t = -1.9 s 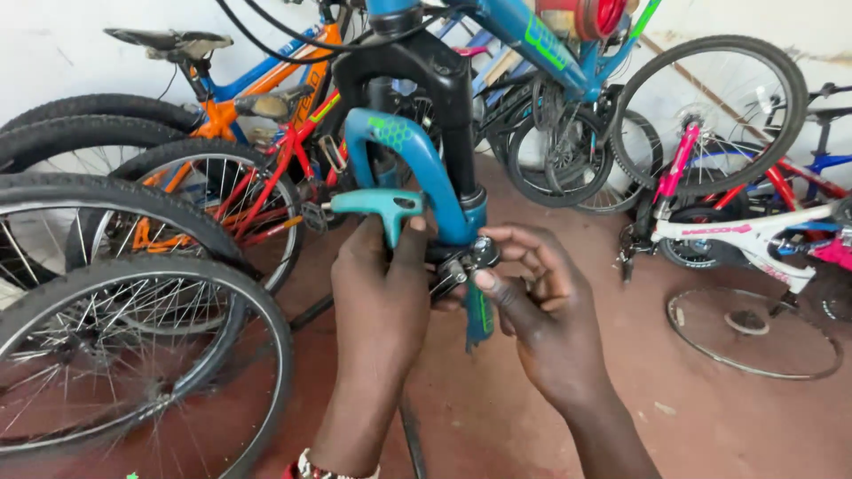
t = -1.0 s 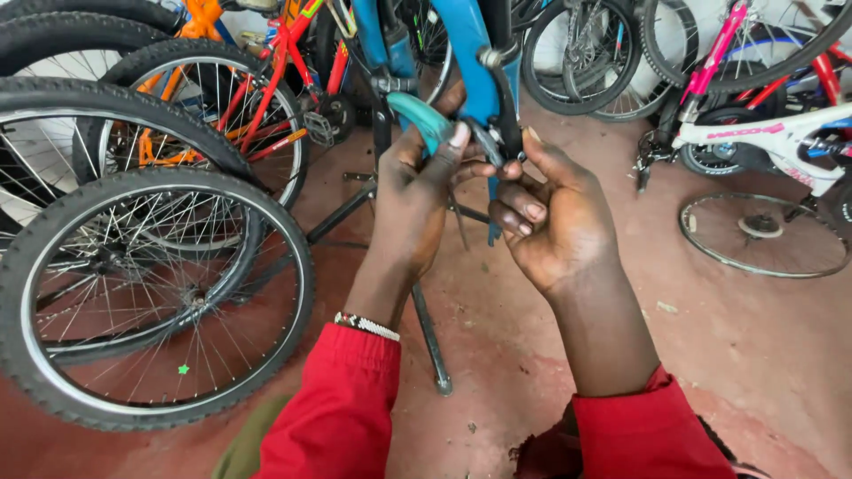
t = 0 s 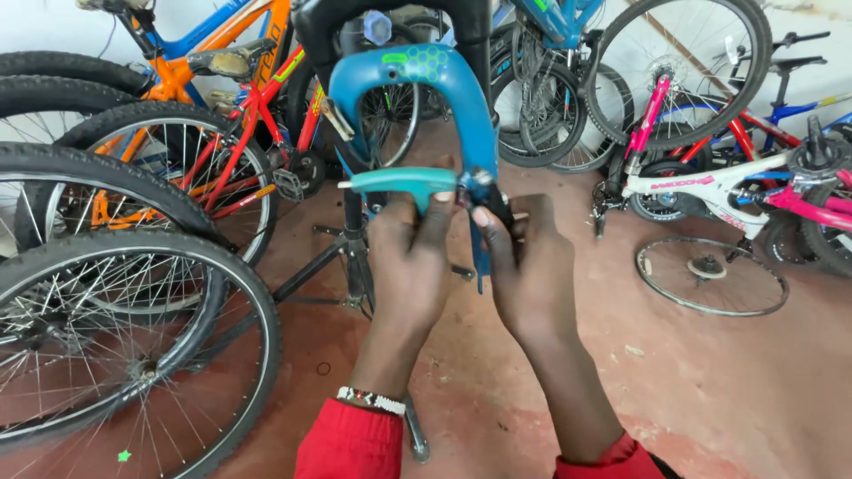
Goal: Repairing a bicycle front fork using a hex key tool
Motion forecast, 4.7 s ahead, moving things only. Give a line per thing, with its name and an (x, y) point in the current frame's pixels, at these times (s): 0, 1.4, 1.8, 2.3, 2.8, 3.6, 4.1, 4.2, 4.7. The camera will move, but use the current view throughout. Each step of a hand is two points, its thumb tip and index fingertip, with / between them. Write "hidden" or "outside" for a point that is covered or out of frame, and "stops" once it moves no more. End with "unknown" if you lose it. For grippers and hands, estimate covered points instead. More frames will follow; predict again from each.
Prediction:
teal T-handle hex key: (419, 188) (410, 209) (407, 209) (402, 207) (400, 208) (399, 210) (401, 213) (399, 212) (406, 215)
black brake arm with grey pad: (490, 200) (493, 188) (497, 194) (493, 188) (487, 178) (486, 171) (464, 161) stops
blue and black bicycle fork: (426, 67) (411, 65) (407, 67) (404, 67) (404, 68) (405, 68) (408, 69) (405, 67) (413, 66)
left hand: (452, 184)/(454, 205) (448, 213)/(447, 176) (442, 202)/(449, 170) (435, 199)/(445, 168) (435, 201)/(445, 172) (434, 206)/(443, 179) (437, 208)/(444, 179) (435, 207)/(444, 180) (435, 222)/(441, 177)
right hand: (486, 212)/(505, 211) (498, 185)/(499, 195) (504, 186)/(473, 217) (462, 190)/(459, 213) (448, 191)/(432, 198) (439, 176)/(452, 184) (439, 197)/(468, 187) (440, 197)/(469, 190) (436, 198)/(467, 197)

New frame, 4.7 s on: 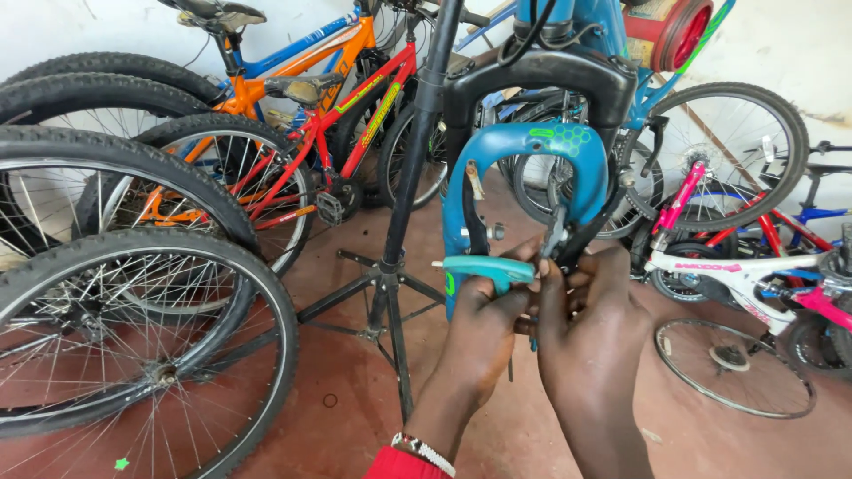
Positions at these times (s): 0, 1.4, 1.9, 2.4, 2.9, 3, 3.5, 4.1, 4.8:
teal T-handle hex key: (499, 273) (469, 260) (467, 260) (470, 260) (469, 260) (468, 262) (459, 266) (475, 301) (471, 304)
black brake arm with grey pad: (583, 233) (605, 201) (610, 195) (605, 201) (604, 201) (605, 200) (604, 208) stops
blue and black bicycle fork: (537, 138) (557, 130) (556, 128) (559, 129) (559, 127) (557, 127) (552, 130) stops
silver brake mounting bolt: hidden hidden hidden hidden hidden hidden (575, 304) (523, 312) hidden
left hand: (532, 286)/(539, 242) (517, 253)/(518, 246) (517, 255)/(517, 247) (519, 256)/(521, 247) (518, 256)/(518, 254) (517, 256)/(518, 249) (504, 252)/(500, 275) (446, 270)/(483, 255) (427, 274)/(473, 270)
right hand: (548, 266)/(580, 271) (595, 229)/(592, 218) (599, 217)/(588, 225) (592, 226)/(599, 218) (590, 225)/(596, 224) (590, 225)/(597, 221) (591, 305)/(581, 272) (542, 289)/(541, 280) (559, 295)/(535, 289)

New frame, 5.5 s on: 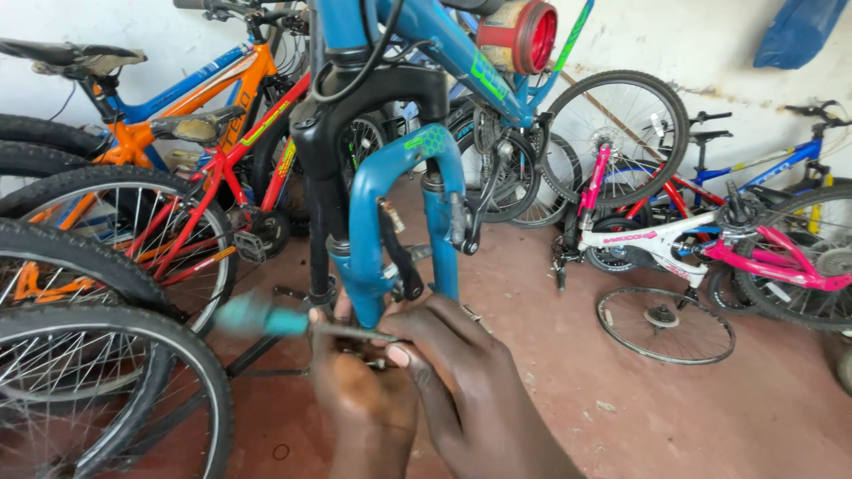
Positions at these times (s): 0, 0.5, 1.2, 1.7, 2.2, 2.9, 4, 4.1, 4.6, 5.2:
teal T-handle hex key: (286, 322) (548, 270) (522, 276) (625, 323) (547, 271) (597, 278) (411, 322) (409, 369) (373, 399) (371, 407)
silver brake mounting bolt: hidden hidden hidden hidden hidden hidden hidden hidden (479, 384) (460, 383)
left hand: (313, 312)/(352, 283) (343, 294)/(380, 310) (339, 297)/(362, 287) (339, 296)/(367, 290) (336, 297)/(373, 294) (338, 296)/(374, 304) (522, 321)/(517, 335) (465, 308)/(512, 341) (399, 314)/(465, 286) (407, 310)/(451, 270)
right hand: (398, 345)/(370, 335) (511, 358)/(475, 351) (465, 348)/(447, 355) (526, 366)/(495, 367) (501, 349)/(466, 358) (530, 349)/(508, 344) (504, 383)/(475, 390) (491, 403)/(483, 420) (561, 314)/(489, 331) (473, 371)/(445, 357)

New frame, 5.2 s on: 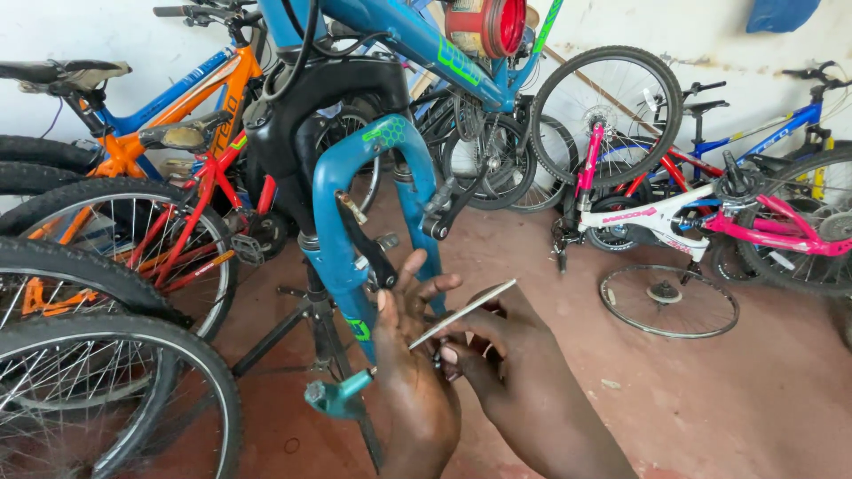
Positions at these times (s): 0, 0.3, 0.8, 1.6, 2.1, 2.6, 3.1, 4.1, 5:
teal T-handle hex key: (353, 386) (349, 387) (333, 407) (302, 401) (317, 406) (319, 405) (319, 407) (382, 367) (328, 329)
silver brake mounting bolt: (438, 359) (436, 356) (463, 240) (445, 234) (442, 231) (447, 235) stops
left hand: (381, 293)/(427, 253) (381, 294)/(428, 257) (365, 317)/(428, 317) (330, 317)/(369, 358) (337, 326)/(369, 368) (341, 326)/(375, 368) (344, 328)/(375, 368) (395, 250)/(387, 194) (374, 244)/(327, 216)
right hand: (450, 347)/(422, 335) (453, 336)/(433, 338) (462, 250)/(471, 229) (454, 243)/(456, 228) (452, 232)/(455, 236) (468, 211)/(442, 265) (463, 212)/(446, 273) (449, 237)/(456, 241) (456, 233)/(461, 274)

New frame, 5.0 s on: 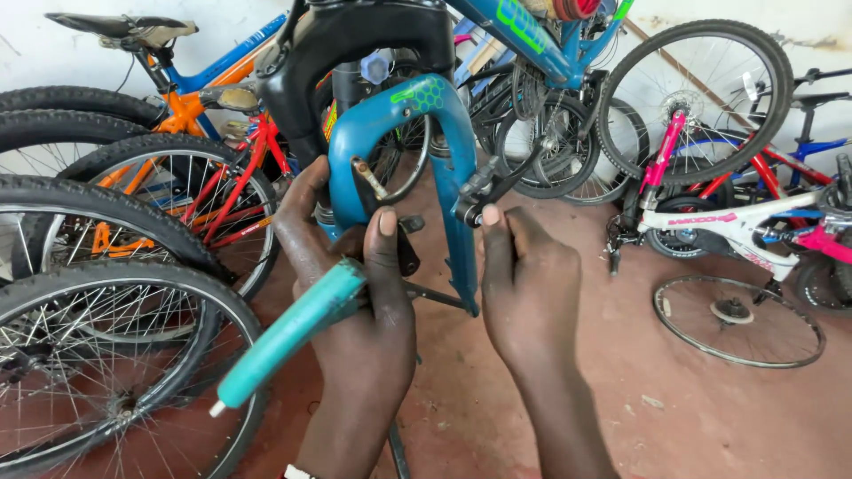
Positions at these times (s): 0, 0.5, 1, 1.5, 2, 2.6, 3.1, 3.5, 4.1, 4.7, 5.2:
teal T-handle hex key: (319, 309) (308, 299) (303, 292) (283, 273) (249, 269) (212, 249) (225, 265) (214, 243) (237, 243) (264, 245) (333, 263)
black brake arm with grey pad: (494, 189) (494, 189) (494, 189) (494, 189) (494, 189) (489, 214) (487, 180) stops
blue and black bicycle fork: (391, 106) (389, 104) (389, 104) (391, 107) (385, 108) (378, 114) (392, 107) (391, 107) (394, 108) (396, 104) (409, 98)
silver brake mounting bolt: (479, 220) (479, 219) (476, 219) (473, 220) (469, 221) (473, 220) (476, 218) (474, 217) (472, 215) (478, 205) (479, 198)
left hand: (384, 214)/(333, 175) (375, 214)/(325, 167) (372, 214)/(327, 171) (374, 212)/(330, 170) (365, 219)/(322, 175) (339, 215)/(294, 169) (366, 224)/(327, 183) (368, 214)/(338, 209) (382, 208)/(333, 207) (386, 204)/(353, 198) (420, 216)/(379, 200)
right hand: (492, 213)/(493, 262) (494, 204)/(485, 264) (473, 216)/(482, 246) (490, 204)/(479, 264) (482, 201)/(470, 289) (443, 250)/(466, 263) (501, 202)/(480, 249) (477, 208)/(480, 245) (475, 222)/(481, 224) (480, 214)/(479, 209) (491, 190)/(485, 215)

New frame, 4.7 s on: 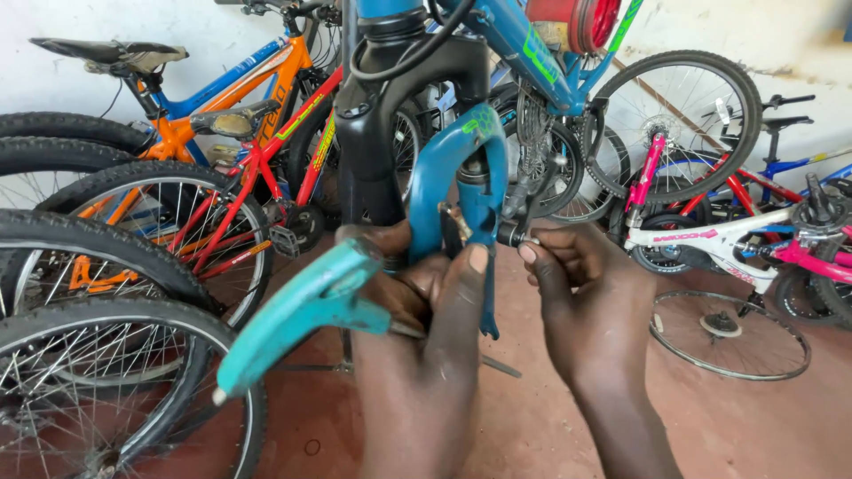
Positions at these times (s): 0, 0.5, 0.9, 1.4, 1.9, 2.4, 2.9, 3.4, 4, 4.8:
teal T-handle hex key: (335, 301) (408, 317) (417, 327) (395, 328) (366, 319) stops
blue and black bicycle fork: (453, 140) (480, 133) (492, 140) (477, 194) (476, 152) (468, 146) (463, 144) (462, 149) (465, 152) (465, 157)
silver brake mounting bolt: (528, 241) (525, 232) (539, 234) (546, 252) (542, 255) (538, 259) (538, 257) hidden hidden (533, 258)
left hand: (470, 252)/(431, 245) (498, 262)/(452, 245) (506, 264)/(462, 256) (507, 276)/(471, 298) (480, 269)/(432, 263) (475, 267)/(422, 260) (472, 268)/(414, 253) (470, 267)/(413, 251) (469, 267)/(418, 258) (473, 269)/(423, 262)
right hand: (532, 250)/(530, 245) (540, 225)/(531, 249) (551, 222)/(551, 243) (561, 228)/(551, 266) (546, 247)/(533, 300) (531, 268)/(544, 264) (530, 267)/(547, 256) (540, 240)/(535, 279) (534, 253)/(535, 278) (533, 262)/(543, 270)

